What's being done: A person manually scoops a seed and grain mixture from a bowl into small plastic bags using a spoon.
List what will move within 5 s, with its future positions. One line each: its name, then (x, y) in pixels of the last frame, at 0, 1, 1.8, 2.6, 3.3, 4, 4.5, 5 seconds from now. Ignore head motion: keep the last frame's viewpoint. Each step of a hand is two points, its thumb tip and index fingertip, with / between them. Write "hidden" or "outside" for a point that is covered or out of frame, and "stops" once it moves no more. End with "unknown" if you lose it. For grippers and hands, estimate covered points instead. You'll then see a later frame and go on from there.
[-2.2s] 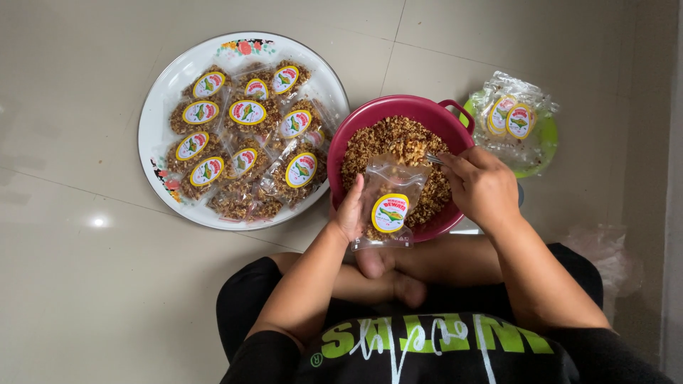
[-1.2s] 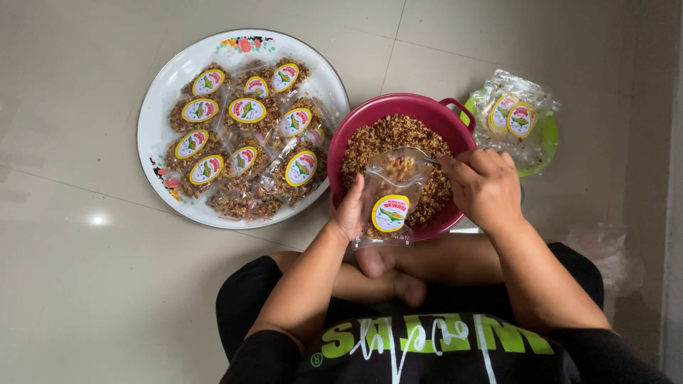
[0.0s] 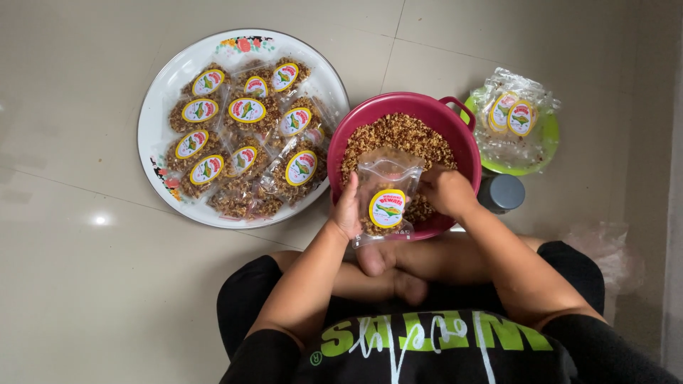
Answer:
metal spoon: (423, 185) (434, 155) (440, 142) (444, 148) (447, 153) (435, 159) (432, 160) (442, 150)
left hand: (351, 173)/(395, 174) (356, 171)/(402, 175) (362, 180)/(397, 178) (369, 180)/(405, 182) (369, 174)/(401, 175) (364, 170)/(400, 174) (361, 173)/(398, 175) (360, 181)/(405, 177)
right hand: (418, 186)/(419, 183) (446, 161)/(450, 162) (460, 148)/(456, 148) (421, 193)/(423, 192) (458, 163)/(453, 148) (446, 168)/(447, 162) (447, 166)/(452, 170) (463, 159)/(456, 160)

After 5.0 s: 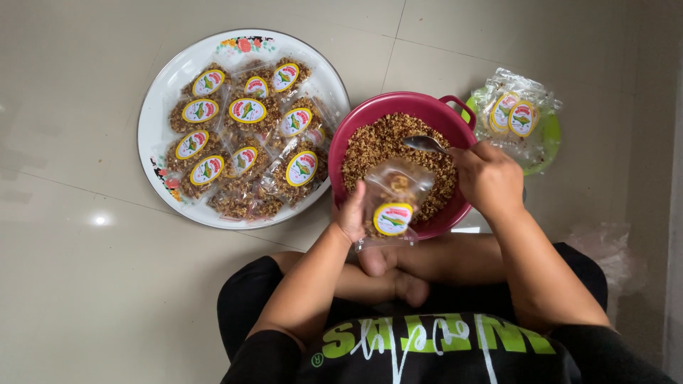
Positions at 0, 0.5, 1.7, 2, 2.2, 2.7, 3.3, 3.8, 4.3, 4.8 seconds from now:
clear zip bag with yellow oval label: (394, 206) (394, 201) (395, 200) (395, 196) (397, 195) (401, 202) (398, 203) (398, 204) (405, 207) (402, 220)
metal spoon: (443, 150) hidden (437, 157) (448, 182) hidden hidden hidden hidden hidden (465, 199)
left hand: (360, 181)/(405, 177) (364, 175)/(398, 173) (365, 176)/(396, 174) (367, 165)/(385, 156) (390, 194)/(402, 183) (385, 184)/(404, 176) (393, 191)/(401, 189) (392, 189)/(402, 186) (399, 193)/(406, 194) (397, 197)/(395, 194)
right hand: (463, 159)/(457, 160) (432, 204)/(435, 207) (452, 165)/(451, 163) (453, 186)/(458, 185) (436, 172)/(438, 179) (428, 197)/(433, 204) (421, 183)/(423, 181) (415, 183)/(420, 183) (413, 184)/(416, 181) (398, 198)/(399, 191)

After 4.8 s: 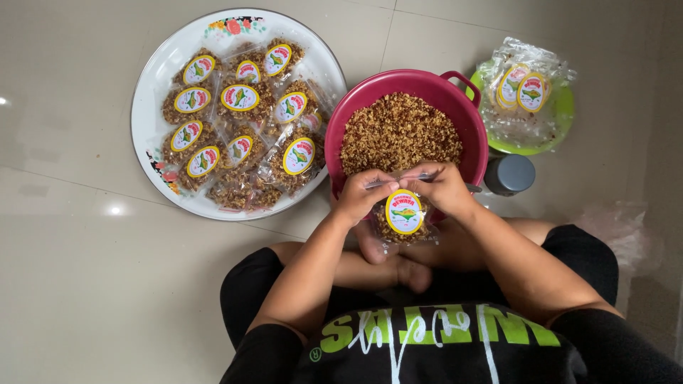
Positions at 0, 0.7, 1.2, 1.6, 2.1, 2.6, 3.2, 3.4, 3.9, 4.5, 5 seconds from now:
clear zip bag with yellow oval label: (403, 210) (401, 211) (403, 204) (405, 198) (406, 192) (400, 200) (399, 161) (401, 164) (402, 158) (408, 169) (402, 172)
left hand: (398, 186)/(395, 182) (392, 188)/(390, 183) (390, 181)/(388, 178) (387, 172)/(389, 170) (378, 167)/(383, 168) (385, 172)/(387, 170) (401, 185)/(397, 172) (404, 185)/(401, 171) (408, 192)/(400, 176) (405, 193)/(400, 183) (403, 191)/(400, 185)
right hand: (398, 188)/(399, 180) (397, 190)/(399, 185) (409, 178)/(417, 176) (419, 169)/(424, 170) (432, 160)/(433, 162) (407, 178)/(410, 172) (420, 163)/(415, 158) (395, 194)/(401, 187) stops

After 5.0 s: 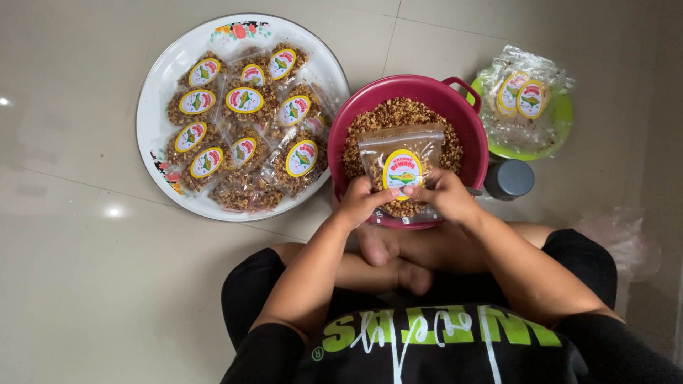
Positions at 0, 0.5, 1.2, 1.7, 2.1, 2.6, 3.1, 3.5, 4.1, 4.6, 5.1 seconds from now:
clear zip bag with yellow oval label: (402, 173) (404, 177) (405, 188) (406, 193) (404, 197) (404, 199) (406, 200) (407, 188) (399, 168) (407, 163) (406, 160)
left hand: (403, 191)/(400, 186) (406, 186)/(401, 193) (410, 187)/(404, 195) (408, 185)/(404, 192) (406, 187)/(404, 189) (405, 177)/(405, 185) (409, 176)/(403, 195) (408, 176)/(408, 182) (397, 173)/(390, 182) (407, 188)/(403, 173) (411, 197)/(405, 170)
right hand: (394, 191)/(401, 192) (393, 190)/(399, 187) (395, 190)/(402, 190) (395, 188)/(398, 186) (394, 186)/(398, 188) (402, 172)/(402, 185) (401, 167)/(405, 184) (399, 176)/(404, 184) (419, 161)/(412, 173) (410, 168)/(412, 174) (403, 193)/(406, 179)

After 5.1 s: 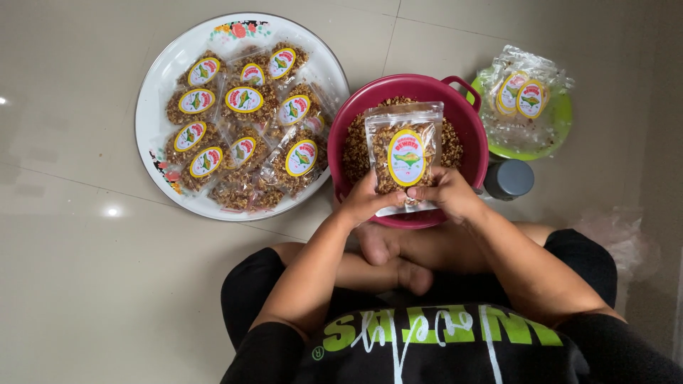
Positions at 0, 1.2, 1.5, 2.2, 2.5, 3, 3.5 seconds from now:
clear zip bag with yellow oval label: (406, 159) (407, 173) (404, 177) (403, 183) (403, 187) (406, 192) (423, 177)
left hand: (411, 196)/(404, 169) (409, 188)/(401, 191) (407, 181)/(398, 195) (407, 183)/(407, 184) (403, 180)/(401, 185) (412, 180)/(398, 195) (407, 195)/(409, 172)
right hand: (402, 192)/(406, 178) (395, 184)/(400, 189) (393, 184)/(397, 189) (397, 182)/(400, 182) (397, 188)/(401, 186) (399, 170)/(403, 176) (439, 155)/(426, 147)

